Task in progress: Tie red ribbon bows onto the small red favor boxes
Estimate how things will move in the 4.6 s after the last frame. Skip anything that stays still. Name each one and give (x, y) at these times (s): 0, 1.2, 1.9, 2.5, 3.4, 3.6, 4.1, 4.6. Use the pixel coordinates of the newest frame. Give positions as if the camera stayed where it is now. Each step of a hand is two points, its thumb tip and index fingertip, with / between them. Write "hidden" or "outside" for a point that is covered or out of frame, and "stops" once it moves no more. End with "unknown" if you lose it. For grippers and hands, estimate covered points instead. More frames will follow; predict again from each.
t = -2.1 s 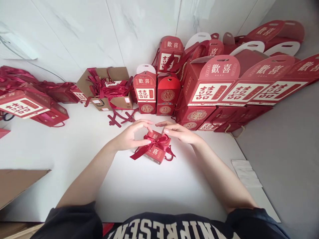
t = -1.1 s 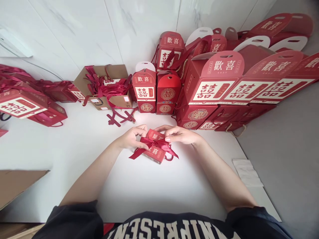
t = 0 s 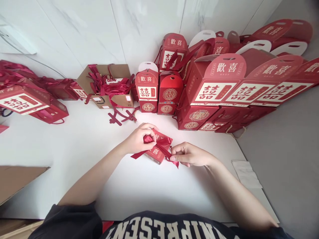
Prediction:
small red favor box: (158, 147) (155, 147) (156, 144) (158, 144) (157, 137) (157, 137) (156, 143) (156, 144)
red ribbon bow: (158, 143) (153, 141) (155, 138) (158, 140) (160, 138) stops
left hand: (154, 143)/(155, 143) (151, 139)/(143, 143) (149, 136)/(138, 141) (159, 141)/(151, 142) (158, 138)/(141, 137) (158, 139)/(142, 137) (158, 142)/(142, 138) (158, 137)/(144, 136)
right hand: (170, 159)/(176, 164) (165, 139)/(171, 145) (166, 138)/(173, 143) (162, 130)/(168, 137) (146, 156)/(137, 153) (145, 156)/(136, 155) (167, 141)/(164, 138) (162, 149)/(161, 133)

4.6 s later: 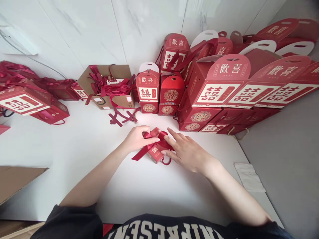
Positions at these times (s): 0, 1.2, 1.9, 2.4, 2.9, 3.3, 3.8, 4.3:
small red favor box: (157, 146) (159, 146) (150, 158) (151, 160) (30, 145) (21, 134) (20, 129) (20, 129)
red ribbon bow: (159, 139) (157, 142) (150, 155) (152, 159) (16, 138) outside outside outside
left hand: (159, 138)/(145, 138) (154, 150)/(142, 140) (136, 167)/(147, 134) (144, 173)/(150, 132) (57, 136)/(26, 137) (40, 134)/(15, 142) (108, 121)/(85, 108) (118, 93)/(98, 72)
right hand: (163, 151)/(162, 134) (177, 155)/(182, 161) (174, 155)/(169, 155) (166, 150)/(167, 152) (164, 150)/(165, 151) (164, 149)/(164, 150) (188, 131)/(183, 132) (254, 78)/(237, 78)

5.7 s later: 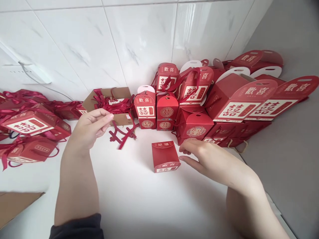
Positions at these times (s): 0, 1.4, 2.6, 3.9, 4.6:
red satin ribbon: (114, 124) (166, 153) (188, 158) (148, 150) (179, 146)
left hand: (113, 115)/(111, 119) (161, 167)/(160, 178) (170, 196)/(174, 198) (159, 139)/(165, 134) (169, 161)/(177, 160)
right hand: (186, 156)/(185, 156) (179, 137)/(169, 132) (205, 120)/(194, 118) (165, 160)/(163, 171) (184, 146)/(173, 147)

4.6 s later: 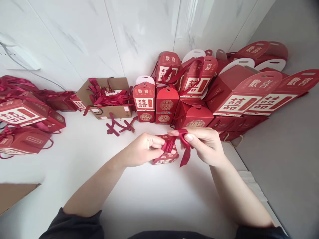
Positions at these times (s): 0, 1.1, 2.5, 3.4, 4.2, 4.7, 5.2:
red satin ribbon: (178, 138) (190, 146) (176, 147) (161, 131) (187, 172) (206, 151) (237, 198)
left hand: (168, 153)/(176, 152) (166, 152)/(175, 154) (166, 146)/(174, 141) (153, 130)/(163, 137) (158, 160)/(165, 155) (187, 192)/(184, 193) (173, 171)/(172, 163)
right hand: (185, 137)/(173, 138) (189, 151)/(176, 148) (176, 154)/(168, 170) (200, 133)/(191, 128) (239, 121)/(219, 114) (231, 114)/(253, 83) (268, 140)/(227, 139)

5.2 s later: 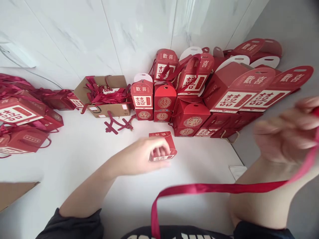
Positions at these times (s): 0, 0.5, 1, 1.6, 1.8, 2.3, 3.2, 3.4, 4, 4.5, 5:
red satin ribbon: (229, 189) (183, 174) (181, 173) (180, 172) (178, 173) (173, 154) (176, 156) (178, 155) (177, 155) (176, 155) (167, 147)
left hand: (170, 166)/(170, 158) (157, 142)/(157, 143) (159, 141)/(155, 145) (160, 139)/(155, 148) (161, 138)/(157, 147) (158, 138)/(163, 129) (153, 130)/(155, 132) (156, 130)/(157, 126) (157, 131)/(160, 129) (157, 131)/(155, 136) (128, 119)/(127, 121)
right hand: (258, 133)/(222, 134) (167, 154)/(173, 166) (165, 152)/(170, 162) (164, 151)/(169, 164) (162, 151)/(168, 163) (172, 127)/(165, 128) (161, 131)/(157, 136) (160, 132)/(157, 137) (161, 133)/(159, 139) (159, 135)/(156, 140) (175, 138)/(178, 146)

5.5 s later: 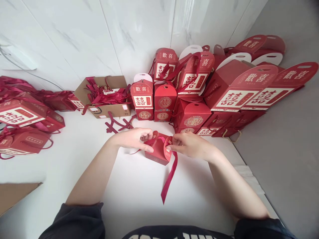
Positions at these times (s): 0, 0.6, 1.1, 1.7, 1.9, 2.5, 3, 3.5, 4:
red satin ribbon: (172, 151) (165, 145) (158, 142) (167, 139) (167, 140) (168, 113) (162, 119) (162, 125) (164, 125)
left hand: (154, 151)/(150, 143) (147, 143)/(142, 142) (133, 138)/(128, 144) (138, 137)/(144, 139) (143, 138)/(152, 129) (168, 118)/(166, 119) (165, 117)/(158, 121) (167, 119)/(160, 120) (169, 121)/(160, 127)
right hand: (169, 147)/(177, 149) (171, 149)/(170, 145) (181, 145)/(183, 153) (186, 120)/(185, 122) (180, 113)/(180, 114) (180, 103)/(175, 108) (170, 107)/(166, 120) (165, 111)/(165, 117) (169, 108)/(166, 117)

